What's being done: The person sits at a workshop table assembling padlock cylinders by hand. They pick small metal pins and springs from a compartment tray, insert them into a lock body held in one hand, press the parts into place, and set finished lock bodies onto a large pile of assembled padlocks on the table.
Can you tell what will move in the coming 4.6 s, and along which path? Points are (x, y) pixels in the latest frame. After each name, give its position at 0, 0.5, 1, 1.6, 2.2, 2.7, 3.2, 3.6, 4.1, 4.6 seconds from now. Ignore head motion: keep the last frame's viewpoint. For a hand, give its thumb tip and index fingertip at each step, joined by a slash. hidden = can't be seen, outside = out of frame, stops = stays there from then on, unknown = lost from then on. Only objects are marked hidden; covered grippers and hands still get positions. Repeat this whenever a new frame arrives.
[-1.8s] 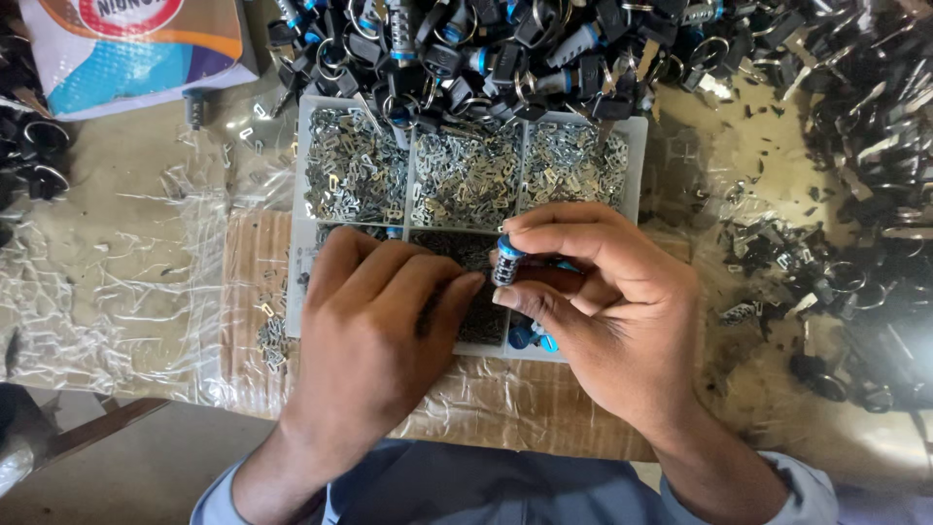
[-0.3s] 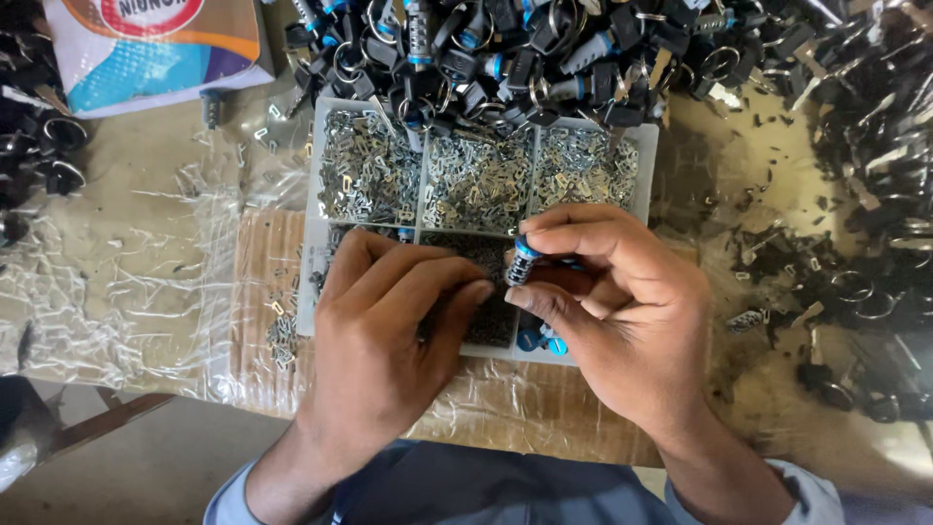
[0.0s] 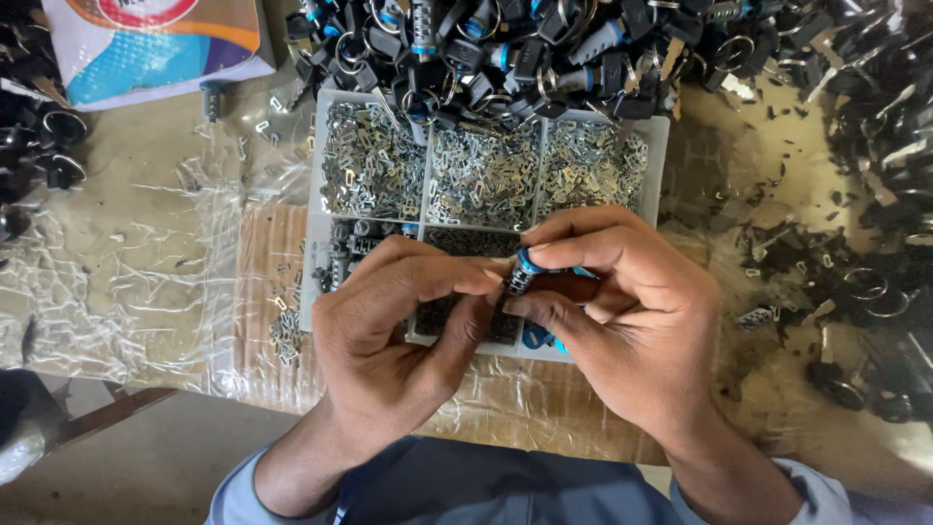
grey lock cylinder with blue cap: (522, 273) (529, 254) (527, 276) (524, 279) (525, 282) (526, 271) (524, 278) (522, 279) (536, 259) (541, 278)
left hand: (479, 298)/(482, 281) (475, 281)/(477, 257) (502, 289)/(491, 279) (499, 287)/(494, 281) (499, 289)/(494, 280) (499, 280)/(494, 269) (512, 293)/(499, 277) (505, 297)/(497, 285) (484, 271)/(476, 260) (522, 292)/(499, 277)
right hand: (528, 294)/(540, 254) (528, 281)/(543, 234) (530, 293)/(542, 257) (524, 300)/(535, 261) (522, 297)/(533, 265) (531, 292)/(542, 246) (526, 296)/(534, 263) (526, 298)/(535, 268) (536, 282)/(548, 235) (531, 293)/(551, 268)

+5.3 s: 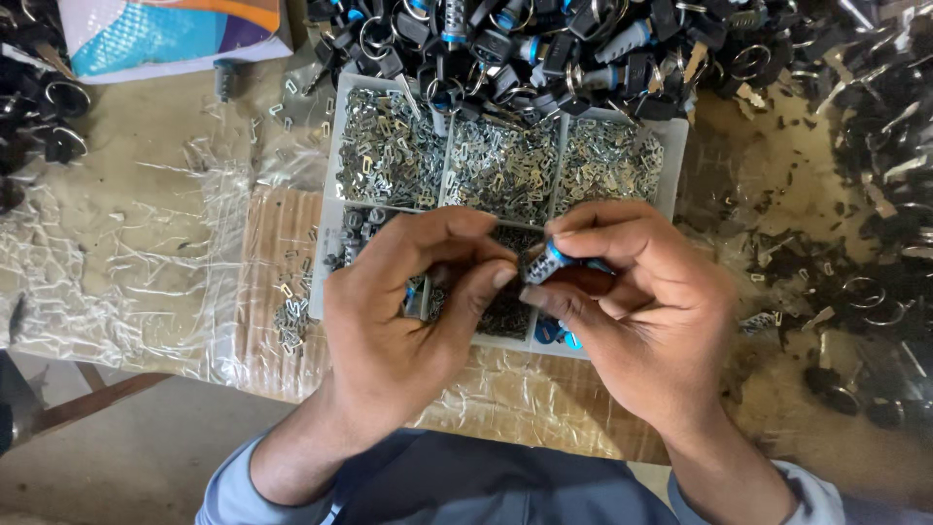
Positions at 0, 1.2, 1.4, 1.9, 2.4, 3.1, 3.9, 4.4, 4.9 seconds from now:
grey lock cylinder with blue cap: (545, 264) (544, 261) (547, 257) (540, 264) (523, 289) (632, 392) (587, 474) (587, 484) outside
left hand: (494, 270)/(476, 227) (501, 278)/(507, 253) (496, 279)/(486, 271) (494, 281)/(486, 258) (496, 311)/(466, 275) (436, 279)/(451, 251) (732, 276)/(736, 285) (878, 334)/(907, 300) (601, 473)/(624, 448)
right hand: (542, 279)/(561, 245) (542, 275)/(558, 235) (542, 278)/(563, 236) (545, 279)/(555, 244) (527, 298)/(538, 267) (622, 437)/(691, 360) (573, 503)/(610, 460) (572, 510)/(615, 470) outside

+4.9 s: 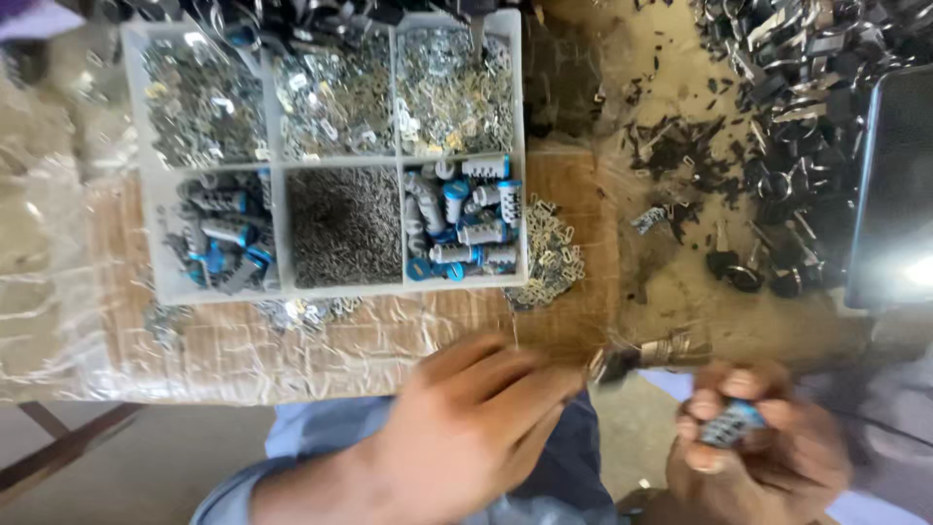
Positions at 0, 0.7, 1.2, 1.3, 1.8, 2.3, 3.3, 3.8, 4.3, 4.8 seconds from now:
grey lock cylinder with blue cap: (729, 424) (528, 445) (455, 443) (461, 457) (455, 451) (495, 448) (485, 462) (485, 426) (476, 428) (494, 424)
pair of black-headed keys on a ring: (624, 360) (604, 327) stops
left hand: (545, 404)/(559, 374) (341, 392)/(348, 379) (307, 352)/(231, 305) (306, 358)/(241, 310) (305, 412)/(295, 392) (374, 408)/(367, 395) (444, 481)/(388, 450) (381, 393)/(365, 385) (412, 395)/(403, 377) (409, 389)/(397, 329)
right hand: (702, 454)/(763, 413) (511, 490)/(542, 421) (447, 486)/(452, 427) (451, 492)/(456, 433) (445, 491)/(452, 436) (479, 475)/(498, 425) (485, 489)/(492, 431) (478, 452)/(487, 395) (468, 455)/(478, 402) (485, 451)/(499, 399)

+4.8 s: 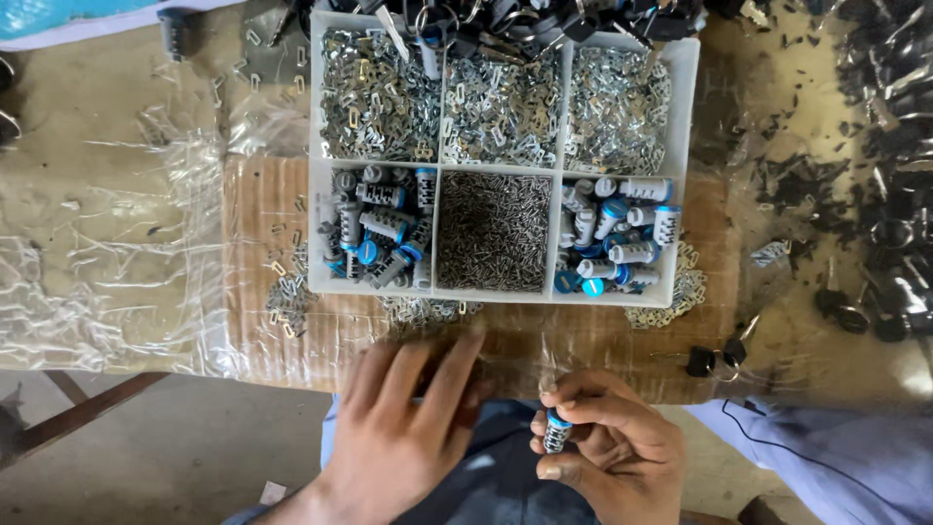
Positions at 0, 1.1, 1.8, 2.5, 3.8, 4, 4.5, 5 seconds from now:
grey lock cylinder with blue cap: (555, 432) (559, 449) (559, 428) (633, 467) (618, 444) (577, 436) (518, 459) (511, 454)
left hand: (471, 389)/(469, 329) (485, 406)/(499, 359) (536, 441)/(546, 420) (588, 408)/(613, 343) (515, 422)/(540, 390) (556, 444)/(554, 432) (520, 483)/(515, 435) (504, 474)/(489, 438)
right hand: (544, 458)/(562, 408) (543, 475)/(566, 423) (548, 455)/(569, 407) (624, 490)/(651, 442) (604, 481)/(637, 423) (569, 463)/(592, 405) (529, 485)/(524, 429) (504, 490)/(497, 428)

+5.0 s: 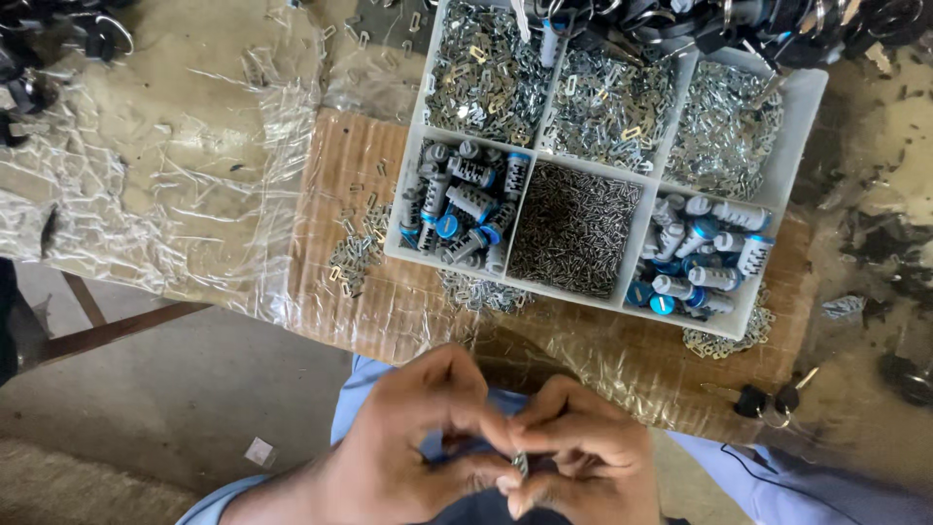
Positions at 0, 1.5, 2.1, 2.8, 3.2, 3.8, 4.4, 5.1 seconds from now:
grey lock cylinder with blue cap: (519, 461) (541, 447) (545, 431) (525, 427) (504, 461) (554, 460) (562, 453) (569, 455)
left hand: (512, 479)/(504, 439) (398, 372)/(387, 307) (427, 392)/(428, 372) (516, 431)/(513, 422) (479, 448)/(474, 399) (468, 417)/(471, 406) (551, 458)/(561, 456) (488, 441)/(495, 417)
right hand: (505, 495)/(510, 432) (523, 475)/(546, 420) (529, 461)/(555, 398) (521, 459)/(538, 401) (500, 496)/(511, 437) (539, 487)/(569, 430) (553, 485)/(574, 435) (556, 480)/(579, 424)

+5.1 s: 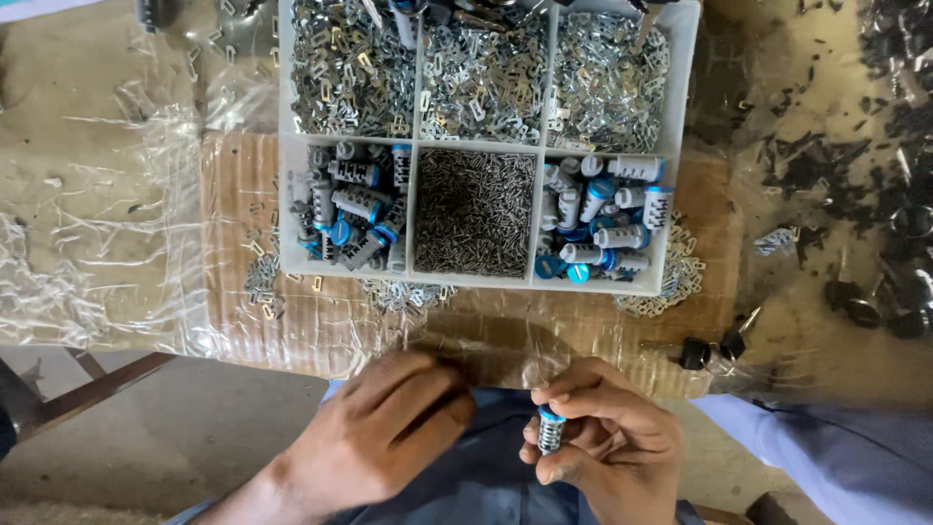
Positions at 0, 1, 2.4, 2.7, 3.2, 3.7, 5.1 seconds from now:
grey lock cylinder with blue cap: (550, 430) (564, 429) (509, 453) hidden hidden hidden hidden
pair of black-headed keys on a ring: (714, 350) (714, 350) (456, 490) hidden hidden hidden hidden
grey lock cylinder with blue cap: hidden hidden hidden hidden (597, 175) (549, 216) (557, 238)
left hand: (466, 430)/(466, 406) (542, 461)/(549, 448) (486, 484)/(487, 457) (413, 282)/(295, 170) (489, 202)/(469, 201) (488, 226)/(497, 202) (527, 238)/(507, 211)
right hand: (539, 457)/(555, 398) (540, 463)/(578, 416) (533, 452)/(516, 418) (571, 330)/(596, 291) (609, 180)/(601, 149) (543, 254)/(565, 191) (545, 262)/(571, 219)

